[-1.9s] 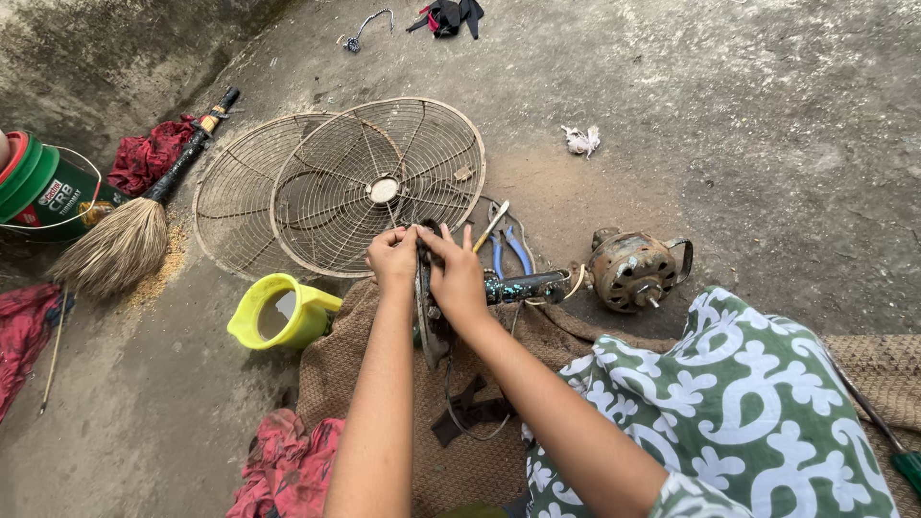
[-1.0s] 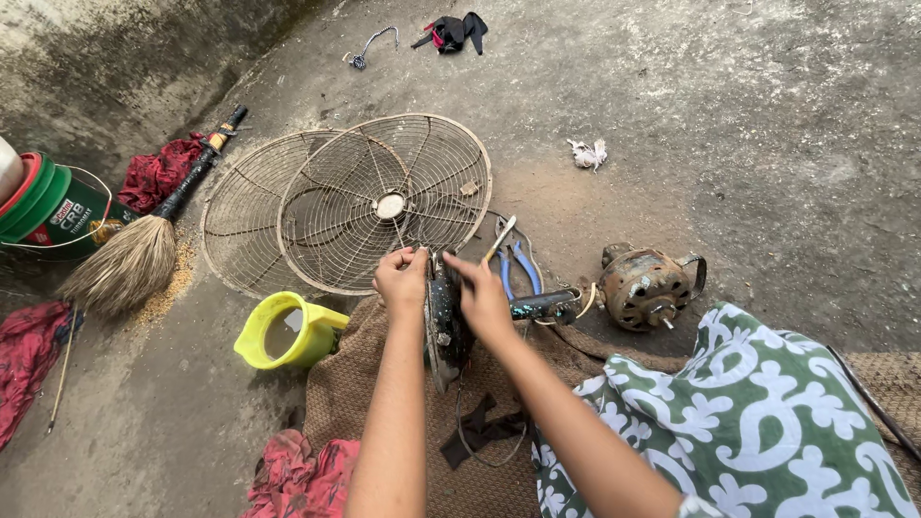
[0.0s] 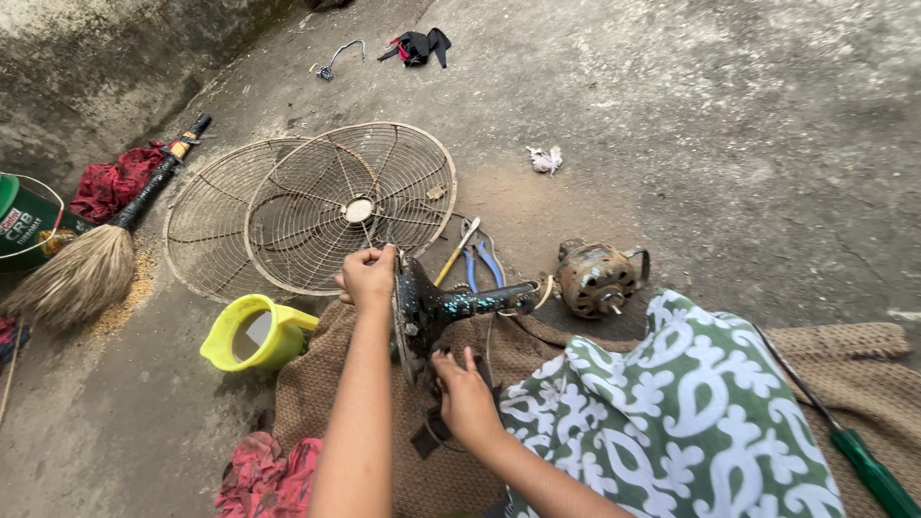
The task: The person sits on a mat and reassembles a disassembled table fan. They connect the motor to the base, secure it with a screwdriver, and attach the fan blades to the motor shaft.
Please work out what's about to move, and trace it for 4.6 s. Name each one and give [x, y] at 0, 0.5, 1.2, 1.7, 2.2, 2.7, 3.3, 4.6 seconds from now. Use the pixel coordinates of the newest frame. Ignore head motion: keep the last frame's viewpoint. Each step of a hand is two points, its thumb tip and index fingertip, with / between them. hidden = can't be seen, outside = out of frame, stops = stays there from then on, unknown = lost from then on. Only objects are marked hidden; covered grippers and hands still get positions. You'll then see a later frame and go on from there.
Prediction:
black table fan stand with rusty motor: [486, 301] [504, 335] [480, 326] [469, 299] [473, 305] [453, 311] [448, 302] [453, 302]
small dark wiping rag: [443, 360] [451, 366] [411, 393] hidden hidden hidden [459, 305] [501, 291]
left hand: [394, 248]/[389, 260] [441, 364]/[437, 341] [408, 382]/[395, 399] [383, 286]/[364, 314] [386, 291]/[369, 321] [355, 280]/[335, 306] [474, 313]/[462, 291] [510, 313]/[509, 287]
right hand: [451, 378]/[432, 350] [465, 334]/[426, 350] [597, 314]/[550, 259] [578, 300]/[543, 255] [582, 312]/[536, 257] [555, 312]/[533, 268] stops

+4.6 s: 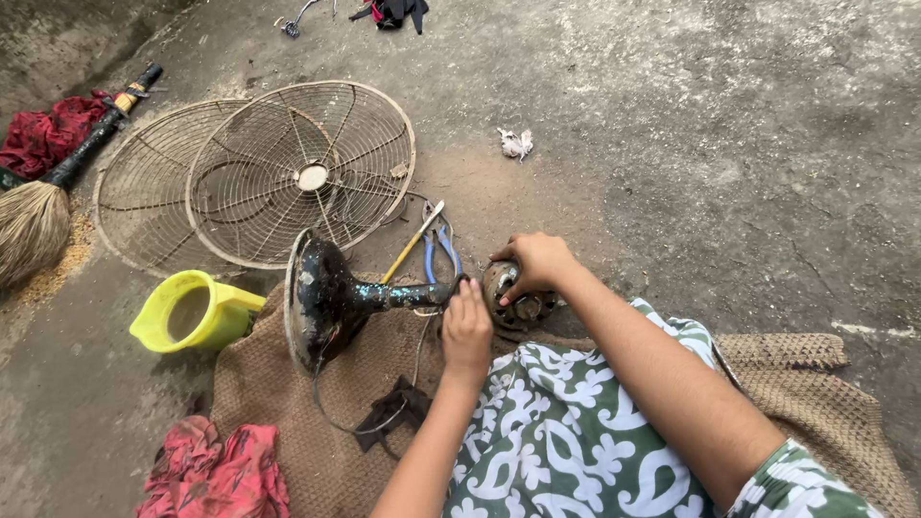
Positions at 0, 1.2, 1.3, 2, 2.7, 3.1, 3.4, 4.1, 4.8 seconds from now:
small dark wiping rag: [460, 286] [458, 274] [455, 301] [456, 357] [464, 319] [464, 311] [442, 306] [438, 309] [400, 306]
left hand: [469, 309]/[469, 283] [473, 312]/[466, 272] [467, 328]/[460, 287] [461, 359]/[457, 332] [476, 355]/[484, 323] [464, 327]/[468, 307] [448, 312]/[440, 295] [436, 291]/[433, 291] [411, 309]/[404, 297]
right hand: [508, 311]/[497, 260] [505, 304]/[494, 254] [504, 305]/[494, 255] [481, 283]/[473, 280] [481, 279]/[470, 271] [482, 281]/[473, 273] stops

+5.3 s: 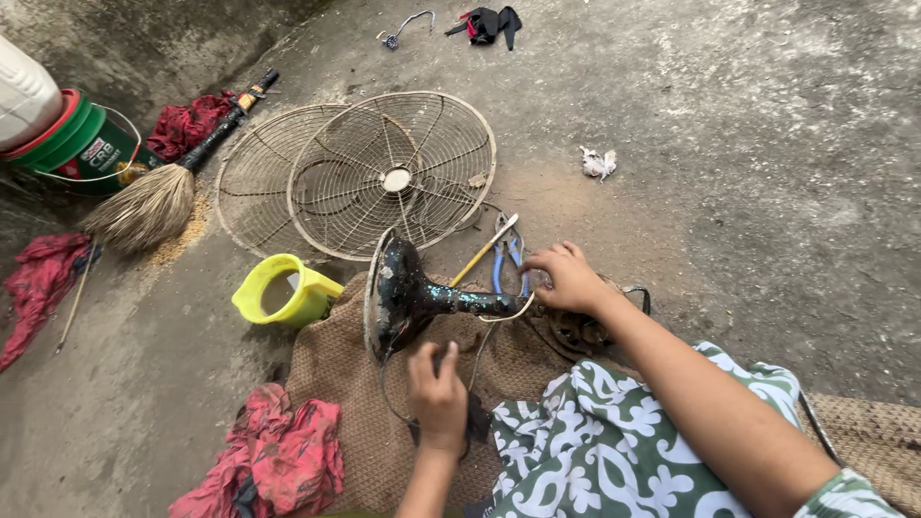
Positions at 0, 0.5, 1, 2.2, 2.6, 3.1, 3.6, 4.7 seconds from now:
black table fan stand with rusty motor: [475, 302] [492, 303] [484, 292] [478, 299] [484, 303] [480, 298] [463, 297] [453, 308]
small dark wiping rag: [436, 357] [384, 293] [377, 296] [366, 357] [371, 315] [374, 303] [356, 388] [645, 267]
left hand: [448, 355]/[450, 343] [392, 327]/[391, 287] [387, 327]/[389, 293] [379, 385]/[381, 348] [377, 314]/[374, 303] [381, 334]/[383, 311] [377, 387]/[366, 382] [560, 322]/[554, 276]
right hand: [536, 293]/[522, 274] [434, 319]/[442, 278] [434, 308]/[442, 273] [430, 316]/[426, 268] [433, 340]/[427, 282] [437, 350]/[424, 288] [416, 357]/[415, 330] [631, 247]/[637, 243]

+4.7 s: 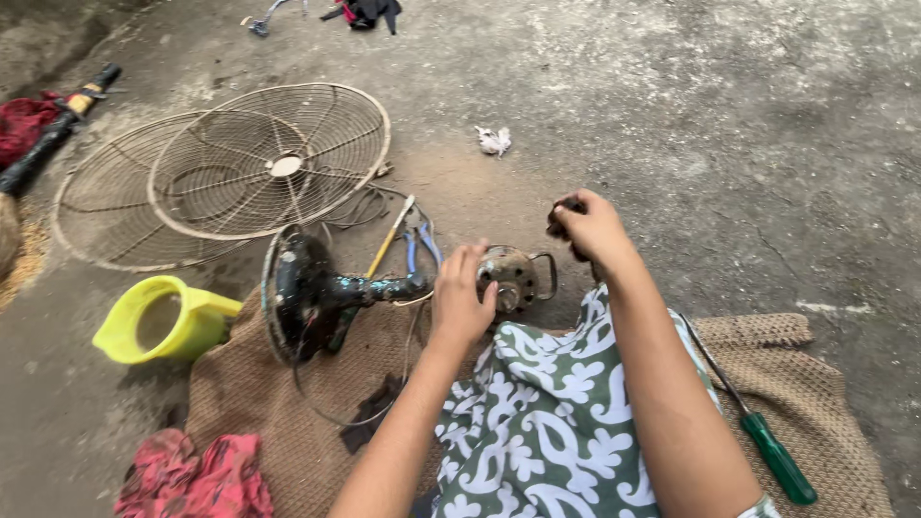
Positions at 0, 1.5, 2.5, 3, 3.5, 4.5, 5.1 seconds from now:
black table fan stand with rusty motor: [391, 289] [412, 278] [415, 276] [398, 315] [398, 315] [415, 280] [426, 282]
small dark wiping rag: [567, 223] [543, 265] [511, 289] [443, 334] [502, 287] [542, 285] [559, 300]
left hand: [498, 286]/[487, 242] [524, 277]/[540, 266] [498, 298]/[510, 275] [448, 342]/[438, 324] [491, 276]/[490, 260] [536, 276]/[542, 268] [556, 299]/[555, 291]
right hand: [553, 205]/[558, 202] [549, 265]/[538, 261] [540, 257]/[547, 264] [501, 269]/[494, 257] [508, 274]/[502, 254] [552, 292]/[552, 282] [560, 309]/[560, 296]

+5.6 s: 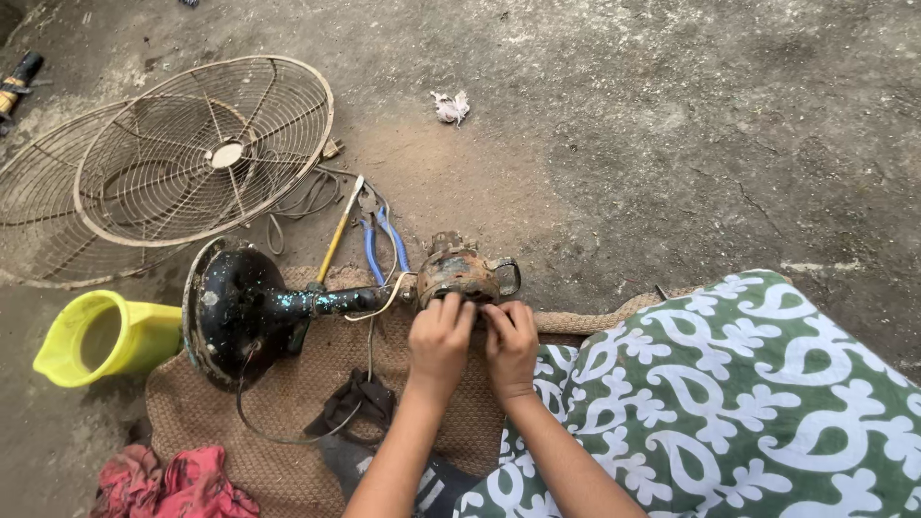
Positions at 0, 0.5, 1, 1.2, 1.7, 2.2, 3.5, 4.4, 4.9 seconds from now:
small dark wiping rag: [469, 302] [405, 339] [445, 250] [464, 241] [451, 245] [436, 312] [405, 312] [411, 315] [416, 336]
left hand: [469, 322]/[471, 304] [380, 354]/[389, 333] [484, 278]/[467, 244] [458, 245]/[460, 235] [483, 260]/[492, 238] [428, 316]/[417, 287] [415, 331]/[408, 296] [419, 323]/[411, 310] [407, 329]/[399, 326]
right hand: [492, 320]/[489, 309] [478, 314]/[469, 296] [493, 260]/[494, 234] [498, 261]/[495, 234] [529, 253]/[510, 226] [505, 262]/[505, 235] [504, 260]/[502, 236] [501, 258]/[498, 236] [466, 272]/[473, 242]

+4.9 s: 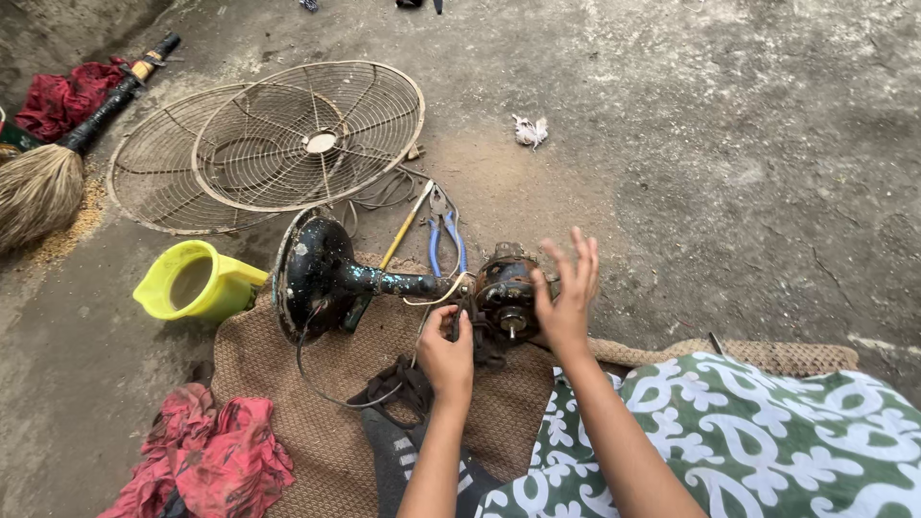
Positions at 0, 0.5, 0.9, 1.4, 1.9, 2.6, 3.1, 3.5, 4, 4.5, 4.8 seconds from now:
black table fan stand with rusty motor: [410, 286] [399, 288] [402, 291] [403, 290] [396, 289] [407, 295] [420, 286] [429, 283] [440, 283] stops
small dark wiping rag: [469, 328] [455, 341] [456, 319] [456, 319] [489, 307] [271, 355] [292, 273] [340, 249] [512, 307] [512, 292] [540, 313]
left hand: [462, 319]/[455, 316] [443, 317]/[437, 292] [455, 310]/[451, 314] [463, 318]/[458, 321] [484, 307]/[472, 310] [270, 333]/[247, 343] [295, 257]/[282, 258] [313, 213]/[309, 195] [522, 328]/[522, 309] [529, 316]/[526, 287] [580, 335]/[574, 309]
right hand: [529, 275]/[541, 248] [480, 309]/[479, 294] [472, 277]/[471, 270] [474, 274]/[476, 249] [512, 287]/[519, 280] [564, 303]/[569, 304] [579, 288]/[578, 308] [580, 294]/[572, 292] [581, 284]/[579, 291] [583, 284]/[573, 286] [576, 284]/[572, 290]

